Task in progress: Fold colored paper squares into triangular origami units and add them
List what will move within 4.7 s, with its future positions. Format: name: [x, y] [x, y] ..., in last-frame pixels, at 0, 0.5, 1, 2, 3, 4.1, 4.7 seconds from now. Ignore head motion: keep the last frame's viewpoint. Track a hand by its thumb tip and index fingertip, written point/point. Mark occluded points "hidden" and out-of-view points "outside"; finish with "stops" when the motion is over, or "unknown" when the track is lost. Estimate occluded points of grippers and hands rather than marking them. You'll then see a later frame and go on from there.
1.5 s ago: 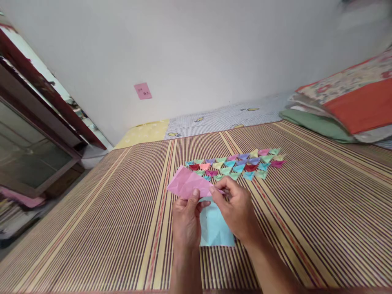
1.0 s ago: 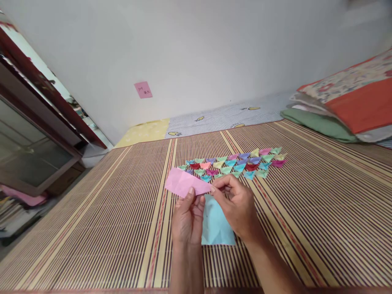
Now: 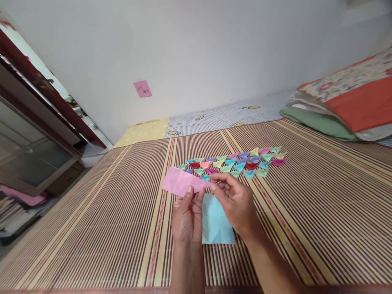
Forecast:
pink origami paper: [184, 182] [186, 182] [193, 181] [184, 189] [187, 184] [207, 183] [225, 207]
left hand: [192, 187]/[189, 184] [197, 184]/[194, 183] [204, 185]/[202, 183] [197, 184]/[194, 185] [196, 188]/[192, 182] [214, 190]/[215, 192] [217, 194]/[218, 196]
right hand: [211, 185]/[208, 180] [212, 185]/[206, 179] [213, 184]/[208, 186] [213, 187]/[214, 191] [214, 183]/[217, 194] [217, 185]/[218, 191] [224, 190]/[222, 192]

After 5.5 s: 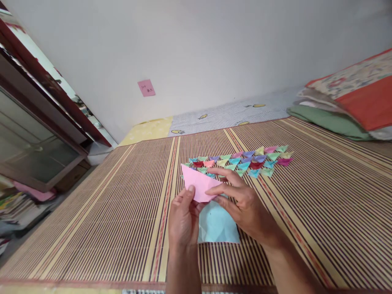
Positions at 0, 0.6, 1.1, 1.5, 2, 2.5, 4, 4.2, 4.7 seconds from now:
pink origami paper: [201, 185] [207, 179] [204, 180] [197, 180] [202, 180] [196, 181] [204, 185] [199, 186] [193, 185]
left hand: [199, 184]/[198, 181] [208, 184]/[211, 181] [207, 184]/[205, 182] [201, 184]/[197, 179] [208, 185]/[204, 182] [201, 183]/[198, 180] [214, 188]/[213, 192] [205, 185]/[202, 185] [202, 184]/[196, 183]
right hand: [215, 194]/[204, 196] [219, 183]/[222, 192] [220, 184]/[222, 188] [219, 185]/[221, 186] [214, 187]/[221, 197] [215, 187]/[213, 183] [216, 185]/[217, 193] [213, 191]/[215, 194] [216, 187]/[218, 193]

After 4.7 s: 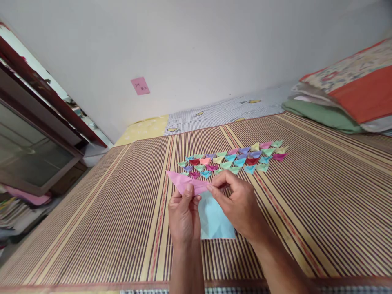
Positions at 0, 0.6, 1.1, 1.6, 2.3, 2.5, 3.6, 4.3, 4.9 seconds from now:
pink origami paper: [187, 184] [209, 192] [209, 193] [213, 196] [217, 192] [216, 191] [213, 197] [204, 196] [202, 191]
left hand: [196, 183]/[190, 182] [213, 193]/[213, 185] [213, 195]/[212, 189] [216, 196]/[215, 197] [211, 191]/[208, 199] [209, 191]/[208, 197] [200, 184]/[213, 194] [200, 184]/[199, 187] [203, 186]/[203, 186]
right hand: [210, 185]/[213, 191] [214, 187]/[210, 190] [215, 188]/[214, 195] [218, 191]/[214, 194] [214, 192]/[215, 194] [209, 190]/[210, 193] [210, 188]/[199, 186] [217, 179]/[207, 175] [205, 193]/[211, 200]

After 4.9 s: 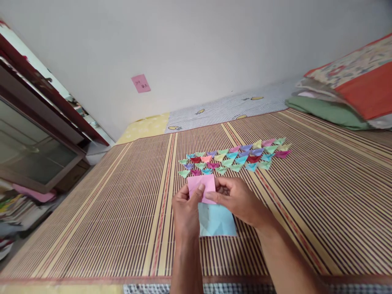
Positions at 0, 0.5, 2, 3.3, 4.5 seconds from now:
pink origami paper: [203, 189] [205, 191] [194, 190] [206, 198] [210, 187]
left hand: [204, 183]/[204, 183] [194, 182]/[196, 194] [198, 183]/[195, 185] [202, 185]/[200, 199] [208, 192]/[207, 182]
right hand: [206, 190]/[213, 197] [211, 191]/[219, 200] [222, 176]/[218, 181] [204, 187]/[208, 194] [215, 173]/[218, 182]

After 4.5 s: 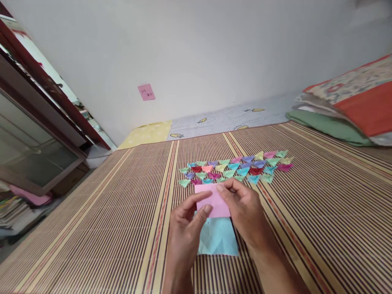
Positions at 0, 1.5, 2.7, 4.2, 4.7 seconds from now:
pink origami paper: [212, 201] [205, 211] [207, 217] stops
left hand: [210, 206]/[208, 194] [197, 201]/[206, 206] [207, 203]/[202, 214] [208, 202]/[207, 210] [211, 202]/[208, 214]
right hand: [217, 186]/[219, 195] [206, 201]/[212, 215] [206, 201]/[213, 210] [207, 199]/[215, 211] [208, 197]/[209, 208]

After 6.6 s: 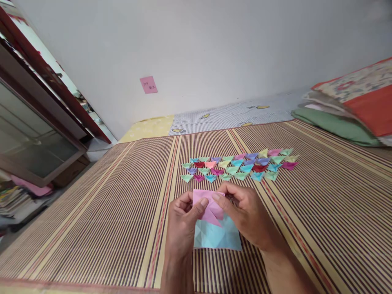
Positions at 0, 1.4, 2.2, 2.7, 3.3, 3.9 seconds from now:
pink origami paper: [208, 207] [204, 200] [209, 203] [209, 203] [220, 202] [211, 189]
left hand: [208, 199]/[207, 202] [204, 196]/[203, 204] [209, 198]/[208, 204] [209, 195]/[208, 198] [218, 200]/[210, 208] [212, 196]/[208, 194]
right hand: [214, 194]/[222, 209] [215, 199]/[209, 200] [220, 193]/[223, 198] [236, 178]/[233, 177] [231, 179]/[227, 178] [211, 191]/[213, 198]

